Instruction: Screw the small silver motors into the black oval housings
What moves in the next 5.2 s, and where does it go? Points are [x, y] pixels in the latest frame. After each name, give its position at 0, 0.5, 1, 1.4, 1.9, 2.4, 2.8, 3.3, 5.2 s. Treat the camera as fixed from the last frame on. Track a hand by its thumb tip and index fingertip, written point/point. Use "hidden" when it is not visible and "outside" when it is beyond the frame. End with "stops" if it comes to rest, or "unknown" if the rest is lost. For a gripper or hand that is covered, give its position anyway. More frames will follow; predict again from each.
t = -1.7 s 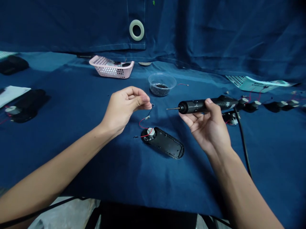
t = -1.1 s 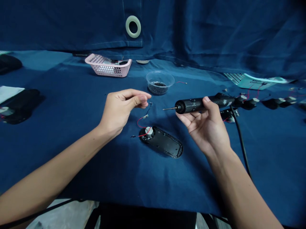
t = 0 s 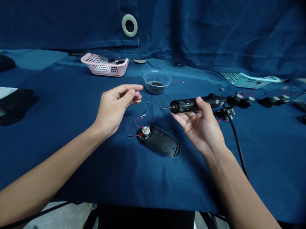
tiny black screw: hidden [147, 99] [151, 106] [151, 104] [149, 105] [147, 104] [149, 104] [150, 104] hidden
left hand: [138, 91]/[143, 88] [147, 98]/[148, 97] [152, 104]/[151, 104] [151, 103]/[150, 104] [148, 107]/[147, 106] [146, 102]/[148, 99] [146, 106]/[147, 103] [149, 104]/[148, 104] [142, 152]/[154, 124]

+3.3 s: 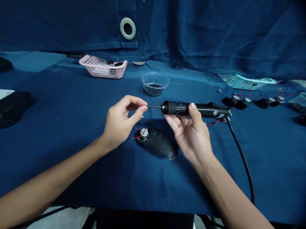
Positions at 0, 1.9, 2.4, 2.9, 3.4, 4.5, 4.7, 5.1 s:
black electric screwdriver: [194, 109] hidden hidden [243, 41] [256, 49] [220, 64] [211, 68] [200, 71]
black oval housing with silver motor: [157, 143] [155, 143] [162, 143] [164, 144] [165, 143] stops
left hand: [146, 107]/[145, 106] [140, 155]/[152, 126] [156, 158]/[159, 127] [153, 158]/[159, 139] [148, 129]/[153, 129] [155, 152]/[158, 132] stops

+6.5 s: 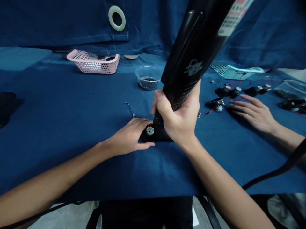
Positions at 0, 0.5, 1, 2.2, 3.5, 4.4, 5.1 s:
black electric screwdriver: [189, 57] [188, 57] [185, 55] [176, 82] [170, 97] [171, 101] [169, 101]
right hand: [156, 94]/[173, 70] [155, 95]/[173, 71] [155, 96]/[171, 72] [157, 92]/[173, 82] [142, 97]/[165, 98] [145, 99]/[166, 102] [144, 101]/[163, 104]

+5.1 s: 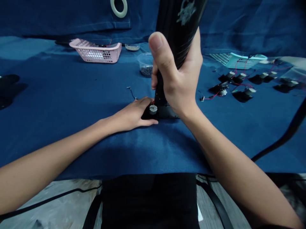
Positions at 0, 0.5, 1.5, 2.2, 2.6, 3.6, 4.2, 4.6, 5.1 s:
black electric screwdriver: [176, 35] [175, 33] [180, 38] [180, 40] [181, 39] [181, 40] [179, 46] [173, 66] [172, 68]
left hand: [158, 123]/[156, 105] [158, 122]/[155, 105] [158, 123]/[156, 105] [158, 123]/[157, 105] [158, 123]/[156, 105] [158, 122]/[156, 104] [158, 123]/[156, 104] [157, 121]/[157, 100] [159, 116]/[159, 103]
right hand: [149, 33]/[169, 47] [145, 34]/[170, 47] [151, 30]/[171, 45] [155, 30]/[173, 44] [156, 26]/[170, 44] [152, 33]/[168, 46] [152, 32]/[169, 41] [177, 37]/[182, 33] [176, 40]/[182, 37]

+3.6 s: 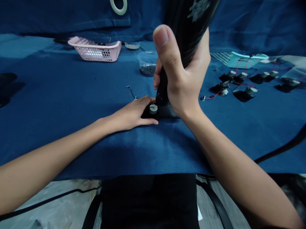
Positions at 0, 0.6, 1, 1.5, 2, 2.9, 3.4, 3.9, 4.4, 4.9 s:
black electric screwdriver: [184, 35] [182, 42] [175, 64] [174, 66] [171, 63] [171, 59] [172, 57] [175, 52] [177, 52] [179, 54]
left hand: [159, 122]/[157, 103] [159, 123]/[157, 104] [157, 121]/[158, 100] [159, 115]/[159, 102] [158, 122]/[156, 106] [157, 123]/[156, 106] [157, 123]/[155, 106] [159, 124]/[158, 102] [160, 120]/[159, 103] [157, 122]/[157, 104]
right hand: [153, 27]/[171, 41] [154, 26]/[172, 36] [179, 32]/[185, 29] [179, 36]/[185, 33] [158, 40]/[176, 24] [155, 39]/[172, 23] [151, 35]/[164, 30] [149, 32]/[162, 29] [152, 33]/[166, 28] [153, 33]/[163, 24]

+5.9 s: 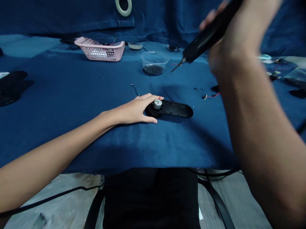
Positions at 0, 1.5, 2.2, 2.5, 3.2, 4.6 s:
black electric screwdriver: [210, 35] [176, 81] [176, 81] [176, 81] [176, 81] [202, 21]
black oval housing with silver motor: [169, 109] [162, 101] [162, 100] [163, 102] [159, 105] [166, 105]
left hand: [157, 122]/[165, 99] [155, 103]/[158, 81] [157, 102]/[157, 81] [156, 104]/[157, 81] [156, 116]/[161, 95] [159, 116]/[159, 100]
right hand: outside/[213, 9] [161, 97]/[156, 99] [161, 98]/[158, 97] [161, 99]/[156, 99] [158, 112]/[155, 96] outside/[186, 4]

